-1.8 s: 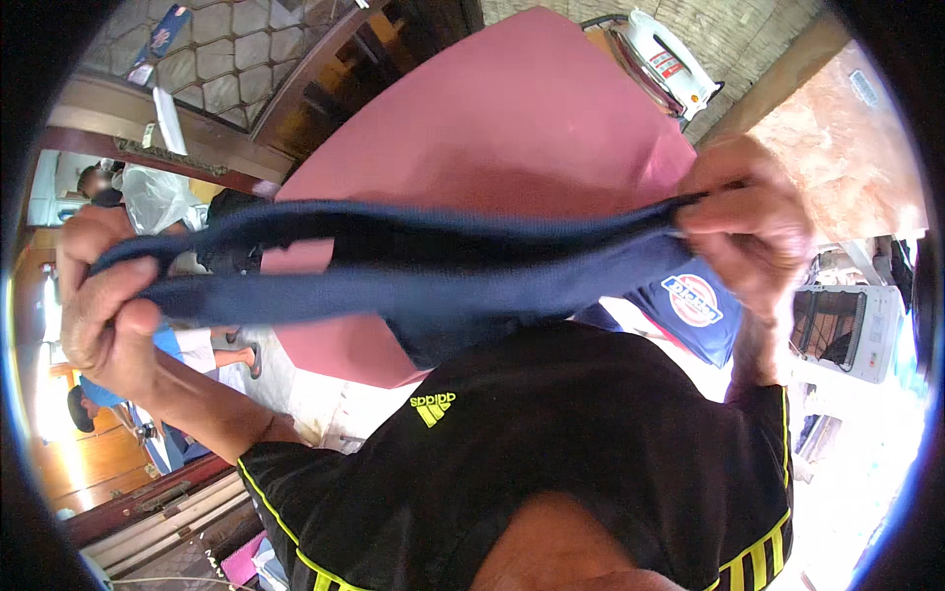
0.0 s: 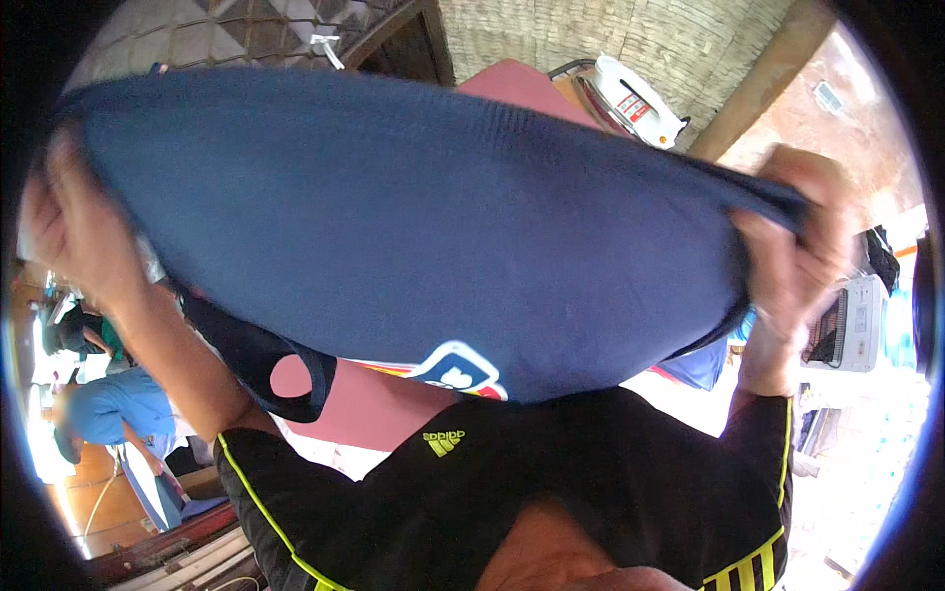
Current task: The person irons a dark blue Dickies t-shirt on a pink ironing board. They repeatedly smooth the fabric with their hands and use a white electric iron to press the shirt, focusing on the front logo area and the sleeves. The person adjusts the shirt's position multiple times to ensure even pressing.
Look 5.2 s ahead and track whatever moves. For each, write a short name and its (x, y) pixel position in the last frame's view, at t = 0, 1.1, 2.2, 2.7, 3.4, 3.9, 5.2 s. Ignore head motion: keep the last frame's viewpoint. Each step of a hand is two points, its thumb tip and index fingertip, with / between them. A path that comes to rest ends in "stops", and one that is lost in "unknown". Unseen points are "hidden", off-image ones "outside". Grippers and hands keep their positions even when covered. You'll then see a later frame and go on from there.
dark blue Dickies tank top: (428, 236) (478, 248) (455, 254) (458, 269) (462, 261) (465, 258) (486, 239)
left hand: (69, 153)/(69, 135) (365, 258)/(347, 216) (379, 292)/(376, 309) (373, 372)/(366, 372) (331, 225)/(340, 208) (323, 212)/(321, 206) (452, 106)/(444, 100)
right hand: (703, 192)/(734, 153) (474, 156)/(462, 130) (488, 145)/(470, 124) (477, 142)/(463, 121) (484, 149)/(467, 127) (490, 153)/(472, 127) (583, 193)/(579, 180)

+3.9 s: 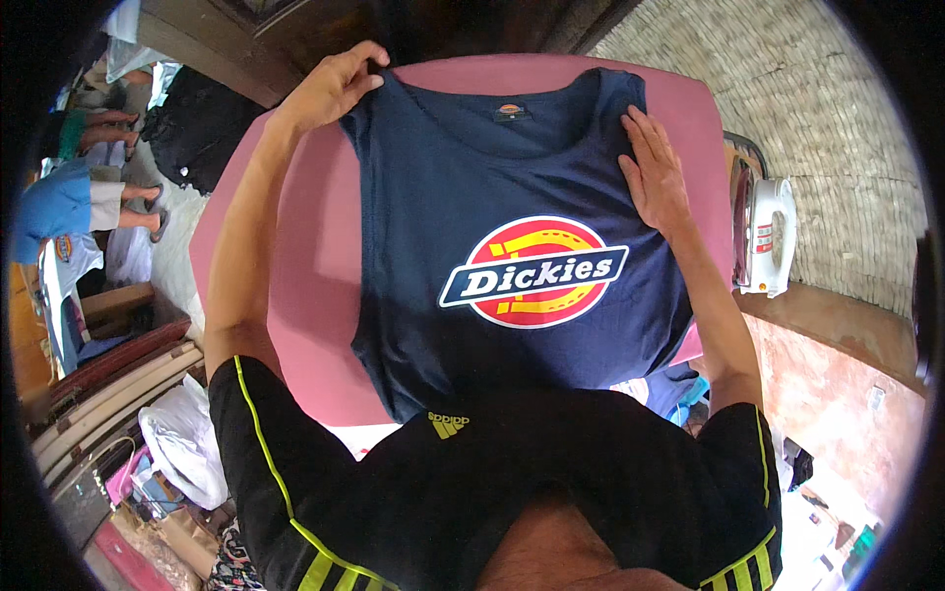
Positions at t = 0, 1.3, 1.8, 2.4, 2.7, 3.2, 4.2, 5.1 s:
dark blue Dickies tank top: (524, 251) (567, 256) (579, 260) (555, 245) (536, 250) (507, 266) (511, 281) (591, 314)
left hand: (378, 82)/(380, 73) (625, 77)/(619, 61) (655, 83)/(649, 68) (584, 92)/(574, 57) (399, 296)/(375, 294) (394, 342)/(375, 346) (447, 361)/(427, 354) (490, 401)/(480, 388)
right hand: (623, 157)/(627, 116) (675, 271)/(680, 256) (700, 267)/(708, 259) (643, 125)/(641, 109) (464, 83)/(463, 55) (424, 74)/(408, 60) (511, 89)/(494, 74) (635, 128)/(639, 107)

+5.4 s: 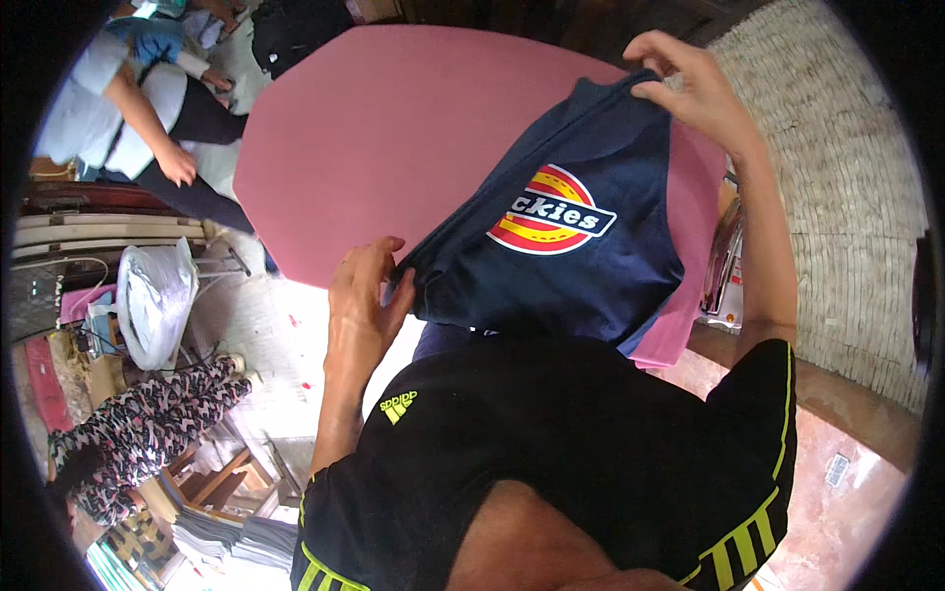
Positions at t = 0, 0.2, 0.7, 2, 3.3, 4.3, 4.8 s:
dark blue Dickies tank top: (561, 229) (572, 225) (550, 223) (490, 174) (528, 218) (518, 236) (515, 237)
left hand: (405, 273)/(403, 252) (395, 263)/(397, 253) (430, 211)/(425, 200) (375, 224)/(368, 219) (361, 208)/(352, 202) (366, 254)/(358, 256) (347, 247)/(339, 246)
right hand: (640, 87)/(640, 69) (654, 78)/(652, 59) (625, 59)/(623, 44) (440, 50)/(443, 42) (665, 298)/(672, 301) (603, 344)/(610, 350) (650, 361)/(650, 355)

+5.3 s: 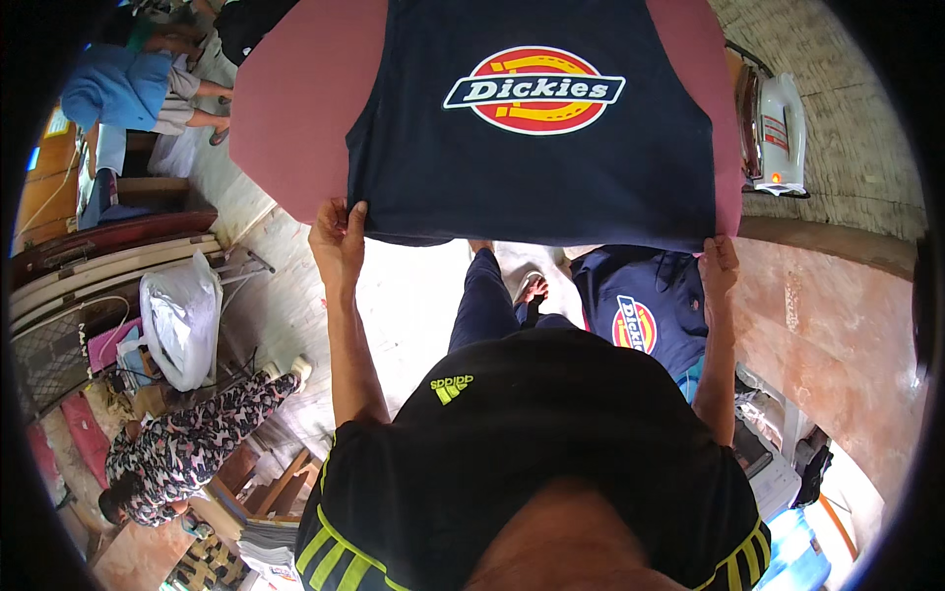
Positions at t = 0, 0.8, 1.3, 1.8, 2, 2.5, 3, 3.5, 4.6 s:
dark blue Dickies tank top: (532, 118) (531, 98) (530, 91) (526, 80) (529, 79) (539, 85) (550, 106) (536, 108) (529, 116)
left hand: (363, 201)/(356, 204) (353, 135)/(347, 135) (379, 52)/(365, 54) outside outside (508, 40)/(527, 10) (627, 22)/(629, 2) (621, 19)/outside (594, 21)/outside
right hand: (706, 240)/(703, 244) (703, 126)/(711, 127) (696, 89)/(706, 85) outside outside outside (712, 123)/(722, 124) (709, 141)/(719, 138) (611, 14)/outside

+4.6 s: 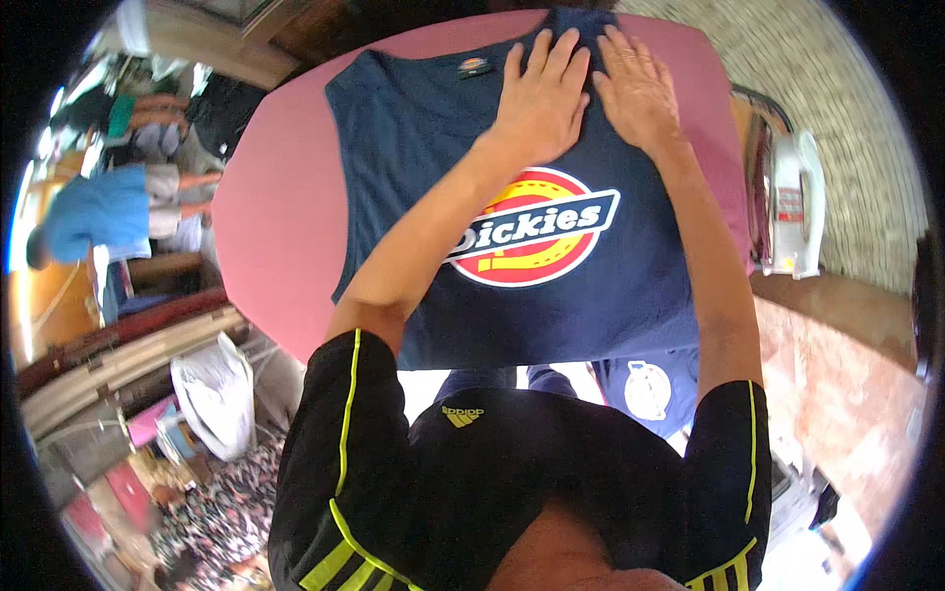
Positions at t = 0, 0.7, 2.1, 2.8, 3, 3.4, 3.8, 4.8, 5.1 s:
left hand: (579, 98)/(577, 51) (396, 81)/(364, 53) (357, 323)/(315, 330) (407, 305)/(380, 284) (433, 185)/(412, 156) (426, 96)/(373, 61) (415, 87)/(367, 53) (668, 210)/(691, 163) (591, 48)/(575, 4)
right hand: (599, 76)/(605, 38) (601, 61)/(608, 26) (658, 228)/(689, 188) (648, 243)/(666, 205) (648, 174)/(637, 146) (569, 49)/(579, 14) (572, 54)/(581, 18) (799, 172)/(794, 187) (799, 191)/(793, 188)

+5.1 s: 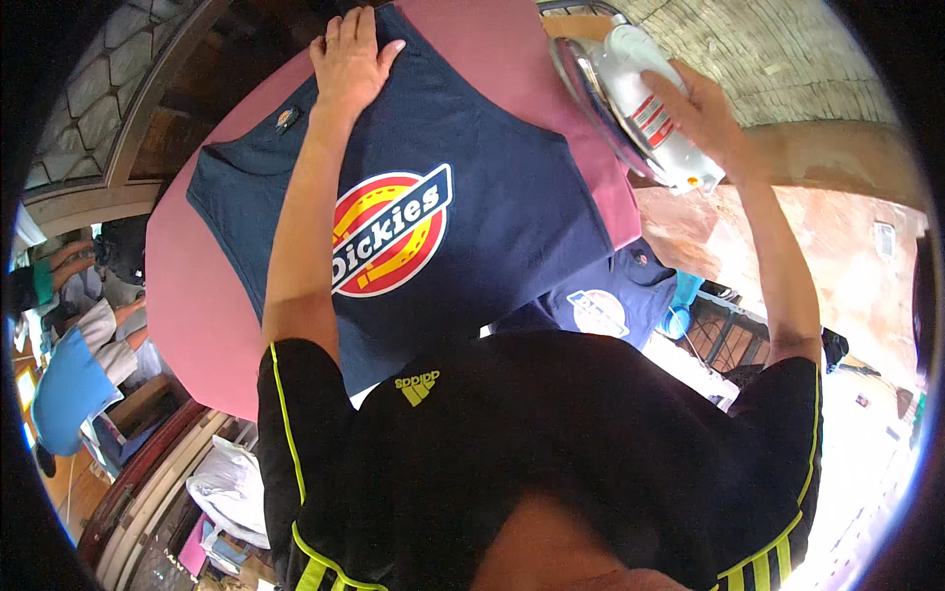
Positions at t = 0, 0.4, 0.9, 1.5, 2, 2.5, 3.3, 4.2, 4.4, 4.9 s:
white electric iron: (642, 106) (525, 168) (536, 179) (495, 126) (459, 56) (458, 52) (439, 60) (347, 127) (304, 156) (287, 176)
left hand: (396, 41)/(368, 9) (385, 12)/(369, 15) (391, 7)/(373, 13) (395, 9)/(384, 9) (350, 26)/(339, 32) (353, 25)/(347, 28) (335, 38)/(338, 39) (211, 146)/(208, 156) stops
right hand: (642, 77)/(641, 77) (533, 158)/(554, 142) (536, 163)/(564, 155) (485, 101)/(510, 82) outside outside (410, 30)/(420, 4) (357, 115)/(360, 82) (300, 151)/(305, 112) (277, 177)/(283, 136)

